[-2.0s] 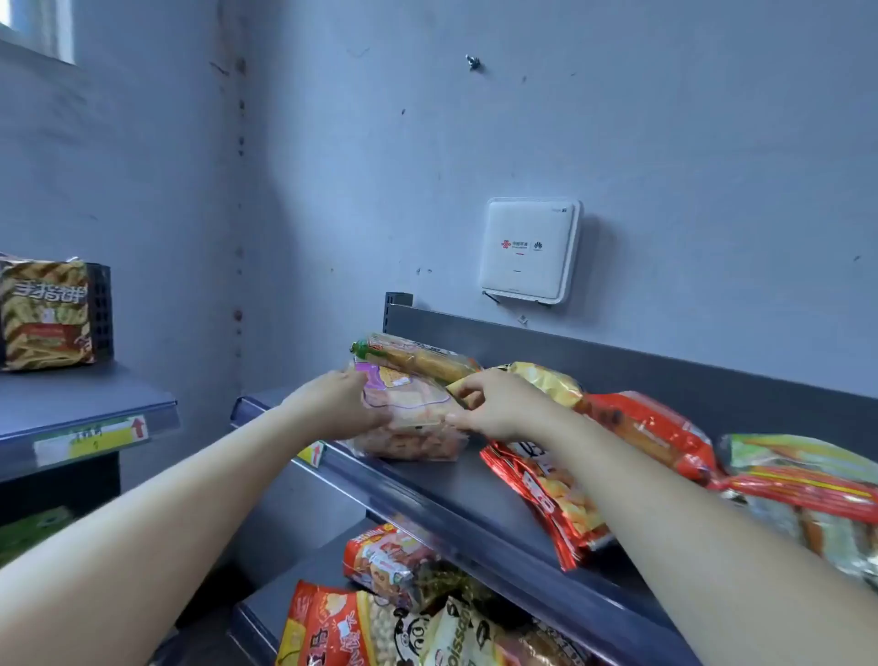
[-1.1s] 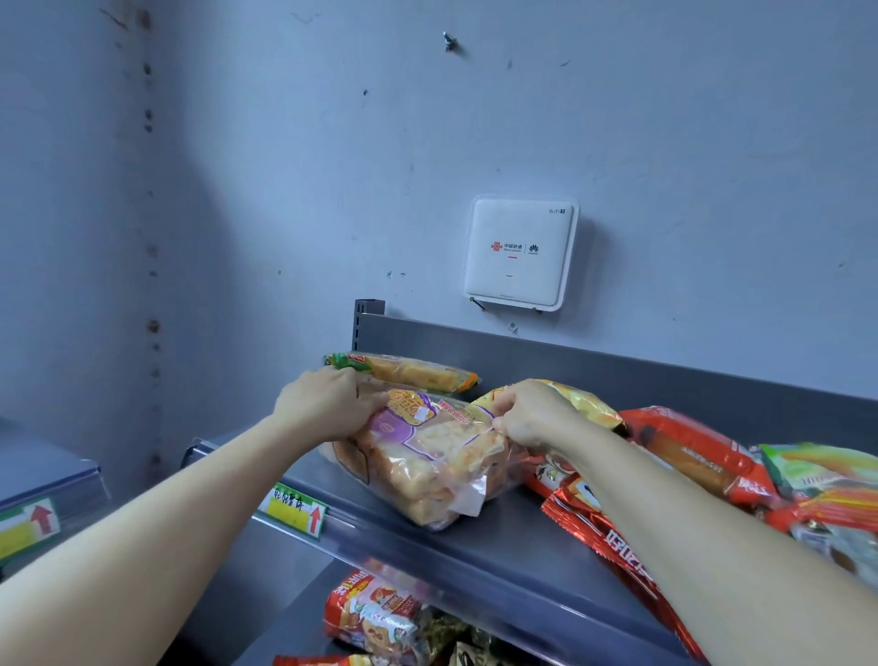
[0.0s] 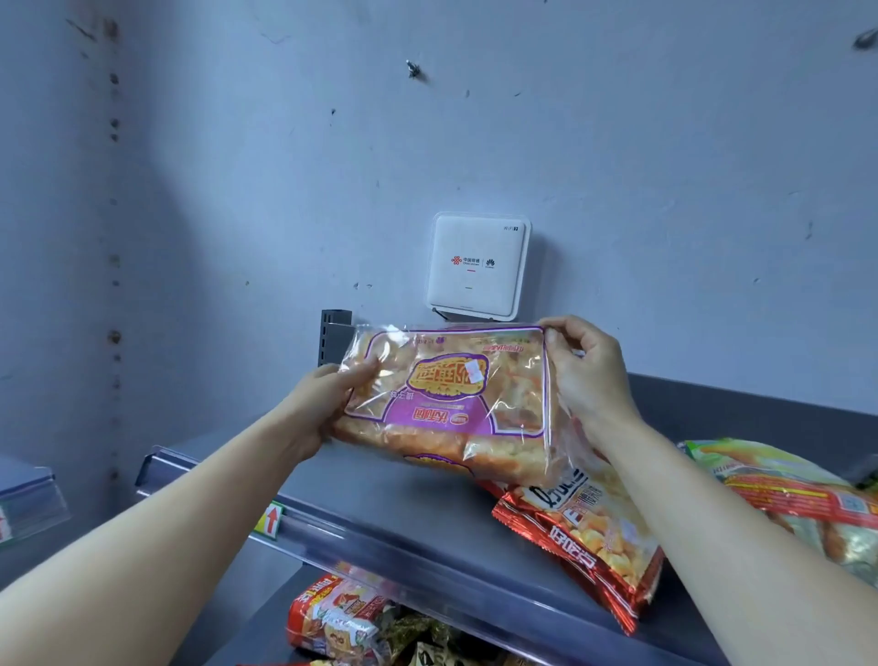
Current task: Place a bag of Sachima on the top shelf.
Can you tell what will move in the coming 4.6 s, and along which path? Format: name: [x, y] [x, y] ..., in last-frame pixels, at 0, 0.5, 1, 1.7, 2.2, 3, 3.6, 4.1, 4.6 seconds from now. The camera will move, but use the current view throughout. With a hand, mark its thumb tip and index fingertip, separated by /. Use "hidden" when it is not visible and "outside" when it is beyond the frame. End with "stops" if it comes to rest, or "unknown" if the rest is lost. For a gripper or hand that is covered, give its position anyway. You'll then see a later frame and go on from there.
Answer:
clear Sachima bag with purple label: [450, 398] [477, 338] [533, 311] [827, 378] hidden hidden hidden hidden hidden
left hand: [383, 362]/[377, 376] [443, 274]/[413, 240] [491, 327]/[406, 251] [614, 363]/[573, 353] outside/[868, 411] outside outside outside outside
right hand: [552, 328]/[531, 328] [482, 334]/[514, 256] [538, 282]/[595, 254] [871, 351]/outside outside outside outside outside outside

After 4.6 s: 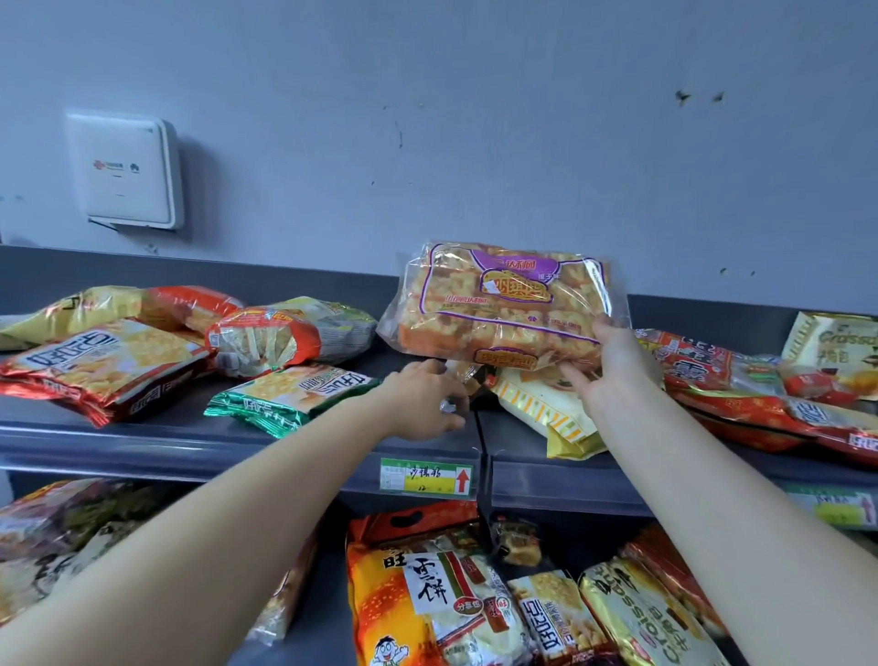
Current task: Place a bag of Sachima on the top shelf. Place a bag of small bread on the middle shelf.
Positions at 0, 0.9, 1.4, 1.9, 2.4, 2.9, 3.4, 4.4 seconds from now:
clear Sachima bag with purple label: [508, 305] [456, 316] [464, 337] [410, 361] [385, 367] [385, 367] [385, 367] hidden
small bread in clear wrapper: [466, 383] [329, 304] [312, 273] [361, 283] [422, 306] [462, 342] [575, 394] outside
left hand: [464, 421]/[468, 405] [318, 268]/[318, 299] [273, 256]/[281, 269] [323, 269]/[334, 279] [372, 304]/[380, 300] [418, 302]/[410, 286] [525, 329]/[524, 333] outside
right hand: [588, 315]/[606, 333] [544, 320]/[550, 325] [527, 321]/[540, 319] [479, 354]/[502, 370] [475, 278]/[469, 307] [504, 296]/[521, 307] [643, 320]/[635, 338] outside

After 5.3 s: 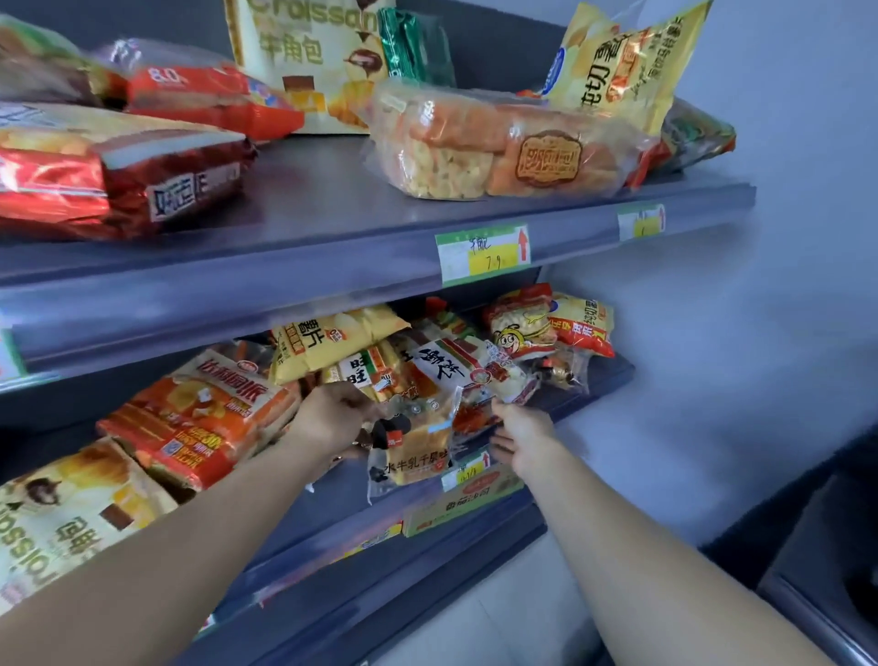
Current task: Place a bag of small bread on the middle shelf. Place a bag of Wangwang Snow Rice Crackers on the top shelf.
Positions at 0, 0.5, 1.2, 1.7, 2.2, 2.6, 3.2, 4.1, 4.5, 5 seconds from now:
small bread in clear wrapper: [412, 444] [415, 432] [460, 393] [471, 381] [471, 381] [471, 381] [471, 381] hidden hidden hidden
orange Wangwang snow rice cracker bag, crumpled top: [460, 371] [467, 358] [533, 310] [506, 317] [458, 345] [411, 415] outside hidden hidden hidden
left hand: [370, 403]/[376, 410] [362, 397]/[368, 398] [412, 380]/[421, 377] [420, 333]/[430, 358] [419, 330]/[386, 335] [386, 433]/[321, 406] outside unknown
right hand: [487, 404]/[492, 415] [489, 387]/[490, 395] [585, 274]/[584, 275] [560, 288]/[564, 280] [552, 301]/[553, 317] [498, 353]/[492, 350] [334, 481]/[362, 491] unknown

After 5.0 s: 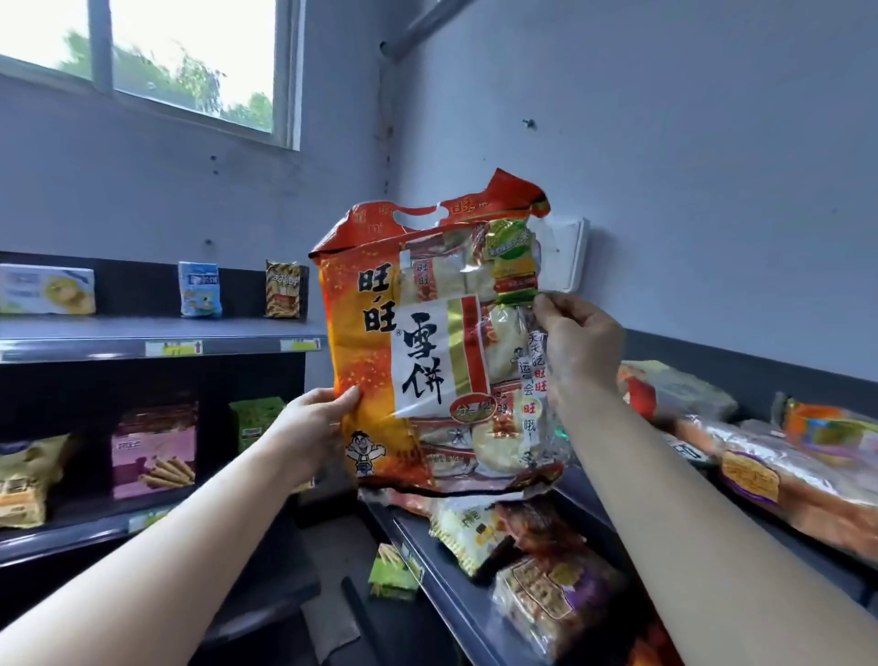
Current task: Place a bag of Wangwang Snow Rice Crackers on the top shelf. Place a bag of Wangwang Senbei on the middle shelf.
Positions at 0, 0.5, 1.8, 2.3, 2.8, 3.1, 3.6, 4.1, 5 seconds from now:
orange Wangwang snow rice cracker bag, crumpled top: [436, 343] [391, 292] [411, 282] [434, 300] [460, 308] [465, 315] [471, 319] [468, 319] [459, 319]
Wangwang Senbei bag with green stripe: hidden hidden [467, 336] [492, 303] [526, 297] [538, 291] [505, 305] [492, 299] [493, 306]
left hand: [361, 391]/[361, 399] [345, 309]/[339, 313] [378, 283]/[373, 285] [401, 295]/[397, 297] [428, 299]/[426, 301] [431, 305]/[426, 310] [444, 324]/[440, 313] [446, 316]/[441, 304] [480, 303]/[486, 306]
right hand: [533, 297]/[538, 292] [469, 263]/[465, 272] [477, 326]/[471, 330] [505, 283]/[502, 280] [543, 266]/[540, 264] [553, 257]/[553, 255] [537, 269]/[527, 269] [519, 266]/[504, 263] [494, 302]/[501, 302]

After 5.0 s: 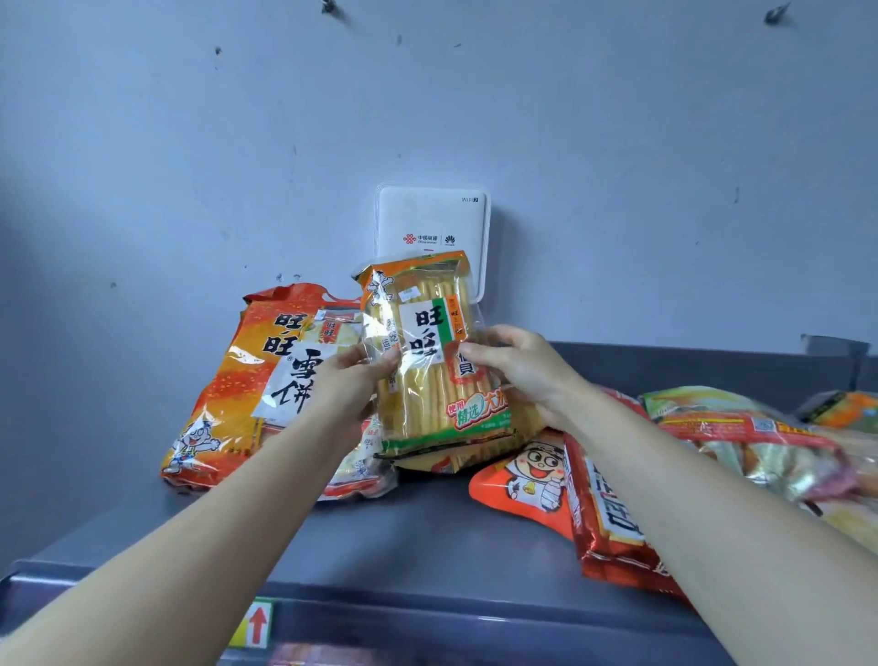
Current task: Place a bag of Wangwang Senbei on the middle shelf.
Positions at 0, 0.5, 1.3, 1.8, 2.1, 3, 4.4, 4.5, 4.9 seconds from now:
Wangwang Senbei bag with green stripe: [432, 354] [520, 302] [615, 416] [661, 529] [684, 653] outside outside outside outside
left hand: [400, 352]/[378, 350] [524, 326]/[501, 330] [797, 543]/[759, 551] outside outside outside outside outside outside
right hand: [458, 349]/[462, 344] [604, 340]/[617, 328] outside outside outside outside outside outside outside

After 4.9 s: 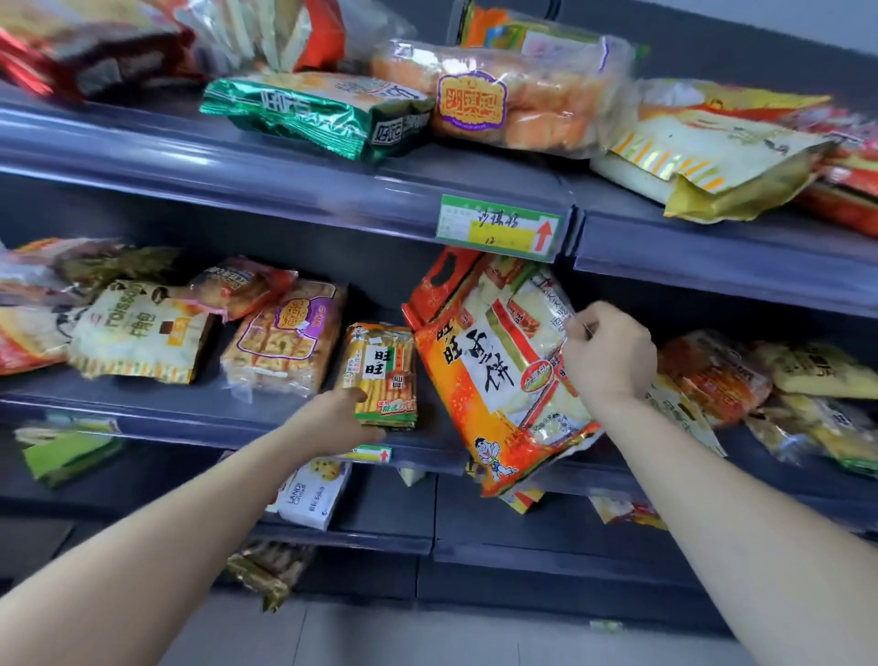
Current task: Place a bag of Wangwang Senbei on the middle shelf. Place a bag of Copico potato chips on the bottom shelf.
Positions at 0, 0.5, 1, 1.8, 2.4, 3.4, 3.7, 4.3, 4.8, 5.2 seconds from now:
orange Wangwang snow rice cracker bag, flat top: [501, 368] [479, 514] outside hidden hidden outside outside outside hidden hidden
left hand: [383, 432]/[361, 393] [372, 492]/[322, 440] [2, 553]/outside outside outside outside outside outside outside outside
right hand: [583, 325]/[574, 328] [517, 377]/[517, 390] [130, 379]/[154, 392] outside outside outside outside outside outside outside

